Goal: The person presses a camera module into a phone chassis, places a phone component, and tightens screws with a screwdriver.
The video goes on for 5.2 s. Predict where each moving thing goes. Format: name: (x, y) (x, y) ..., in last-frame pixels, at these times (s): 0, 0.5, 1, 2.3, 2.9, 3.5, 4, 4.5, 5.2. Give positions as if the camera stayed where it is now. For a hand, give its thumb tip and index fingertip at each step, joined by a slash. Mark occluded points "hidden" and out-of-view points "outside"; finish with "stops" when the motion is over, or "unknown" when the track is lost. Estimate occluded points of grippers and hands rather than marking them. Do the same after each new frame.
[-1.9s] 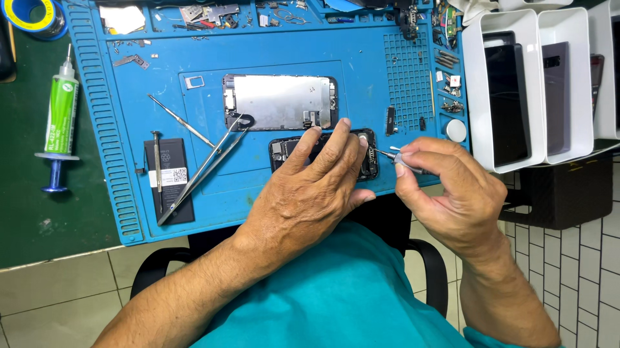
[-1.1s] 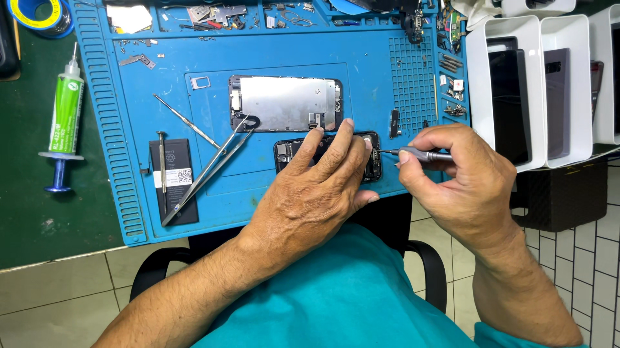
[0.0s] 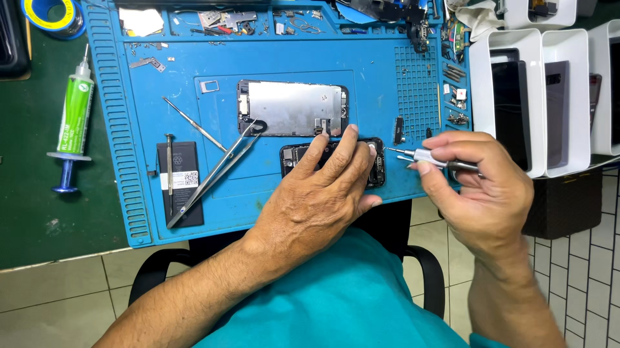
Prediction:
silver precision screwdriver: (432, 159) (412, 179) stops
right hand: (418, 160)/(437, 155) (408, 185)/(423, 183) (407, 184)/(421, 182) (407, 184)/(420, 183) stops

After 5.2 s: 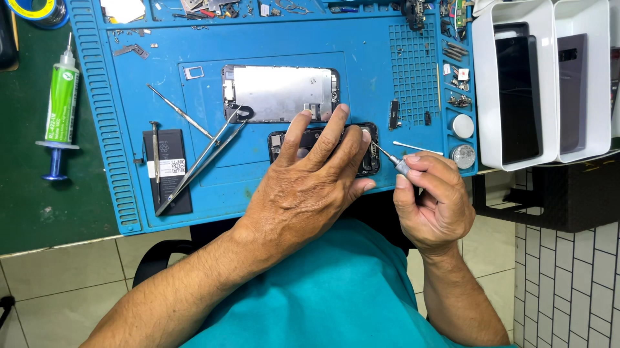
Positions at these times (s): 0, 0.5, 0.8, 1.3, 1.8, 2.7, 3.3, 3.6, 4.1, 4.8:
silver precision screwdriver: (404, 169) (404, 168) (423, 166) (420, 157) (420, 157) (420, 157) (420, 157) (419, 156) (418, 154) (401, 143)
right hand: (400, 175)/(414, 175) (401, 175)/(413, 172) (420, 168)/(435, 160) (416, 152)/(429, 148) (417, 153)/(429, 149) (415, 154)/(428, 148) (414, 152)/(426, 148) (411, 150)/(423, 146) (410, 148)/(425, 146) (392, 146)/(391, 138)

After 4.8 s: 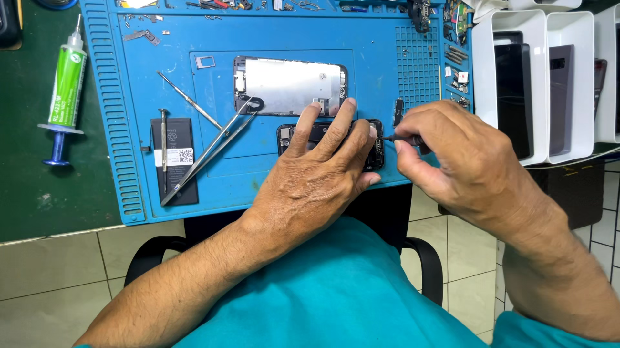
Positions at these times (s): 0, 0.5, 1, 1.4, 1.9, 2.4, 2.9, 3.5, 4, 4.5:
silver precision screwdriver: (410, 139) (404, 126) (399, 127) (400, 128) (400, 130) (442, 131) (492, 133) (456, 167) (452, 171) (449, 169)
left hand: (379, 178)/(370, 127) (378, 177)/(368, 127) (379, 178)/(368, 127) (377, 178)/(373, 129) (380, 177)/(372, 130) (378, 179)/(373, 132) (378, 177)/(376, 130) (382, 172)/(385, 130) (383, 170)/(388, 136) (378, 176)/(383, 150)
right hand: (400, 142)/(401, 133) (390, 144)/(385, 87) (384, 143)/(389, 103) (389, 136)/(385, 107) (382, 149)/(387, 76) (382, 142)/(379, 94) (479, 124)/(511, 87) (450, 164)/(475, 125) (450, 167)/(473, 136) (453, 161)/(469, 135)

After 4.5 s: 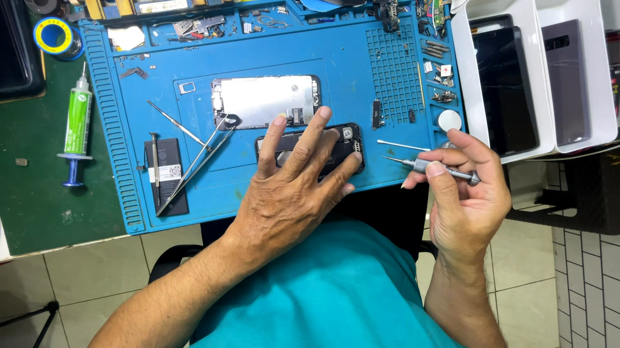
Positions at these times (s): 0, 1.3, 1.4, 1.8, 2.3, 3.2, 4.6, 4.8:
silver precision screwdriver: (432, 168) (410, 163) (408, 161) (405, 157) (400, 156) (398, 147) (433, 122) (418, 138)
left hand: (352, 180)/(355, 154) (347, 194)/(348, 157) (346, 193)/(343, 156) (346, 191)/(341, 154) (347, 191)/(342, 159) (347, 188)/(347, 162) (341, 176)/(336, 152) (339, 176)/(333, 155)
right hand: (434, 160)/(451, 131) (377, 158)/(376, 153) (374, 157)/(376, 154) (372, 153)/(373, 153) (369, 153)/(369, 156) (371, 152)/(369, 158) (408, 118)/(407, 120) (382, 141)/(382, 142)

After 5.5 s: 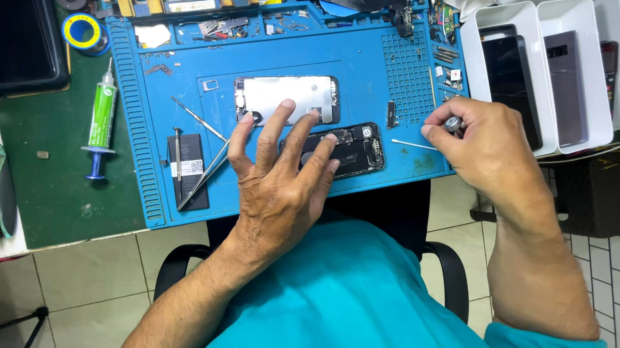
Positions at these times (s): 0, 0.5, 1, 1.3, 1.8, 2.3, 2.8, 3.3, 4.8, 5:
silver precision screwdriver: (453, 125) (415, 116) (420, 131) (409, 141) (404, 145) (403, 145) (421, 159) hidden hidden hidden
small black phone component: (391, 114) (392, 110) (387, 130) (373, 146) stops
left hand: (330, 154)/(331, 140) (328, 155)/(328, 141) (341, 157)/(343, 149) (344, 157)/(351, 153) (348, 160)/(355, 156) (356, 168)/(375, 157) (357, 169)/(370, 159) stops
right hand: (425, 128)/(426, 133) (390, 127)/(391, 97) (386, 139)/(386, 113) (375, 150)/(374, 140) (372, 156)/(366, 144) (372, 152)/(366, 138) (391, 156)/(379, 145) (397, 179)/(388, 160) (407, 174)/(387, 163) (403, 173)/(386, 162)

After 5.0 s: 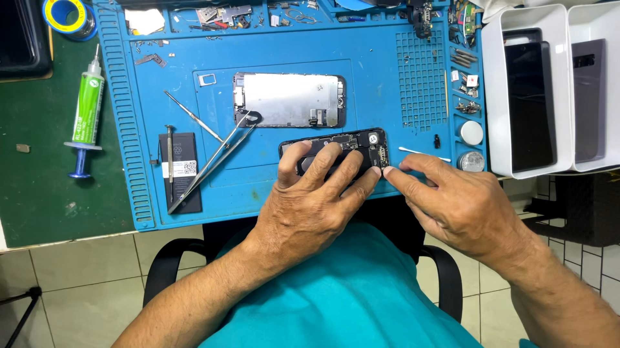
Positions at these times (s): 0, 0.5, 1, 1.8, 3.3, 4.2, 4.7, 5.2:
silver precision screwdriver: hidden hidden (530, 188) (521, 165) (445, 109) (424, 99) (440, 110) (423, 118)
left hand: (359, 179)/(374, 167) (356, 179)/(374, 164) (357, 180)/(373, 164) (361, 178)/(375, 163) (380, 197)/(371, 161) (392, 198)/(366, 129) (393, 180)/(363, 118) (392, 178)/(352, 123)
right hand: (407, 183)/(391, 171) (405, 182)/(389, 170) (501, 172)/(510, 125) (581, 129)/(552, 120) (419, 112)/(467, 76) (398, 104)/(435, 63) (415, 110)/(464, 70) (401, 119)/(448, 80)

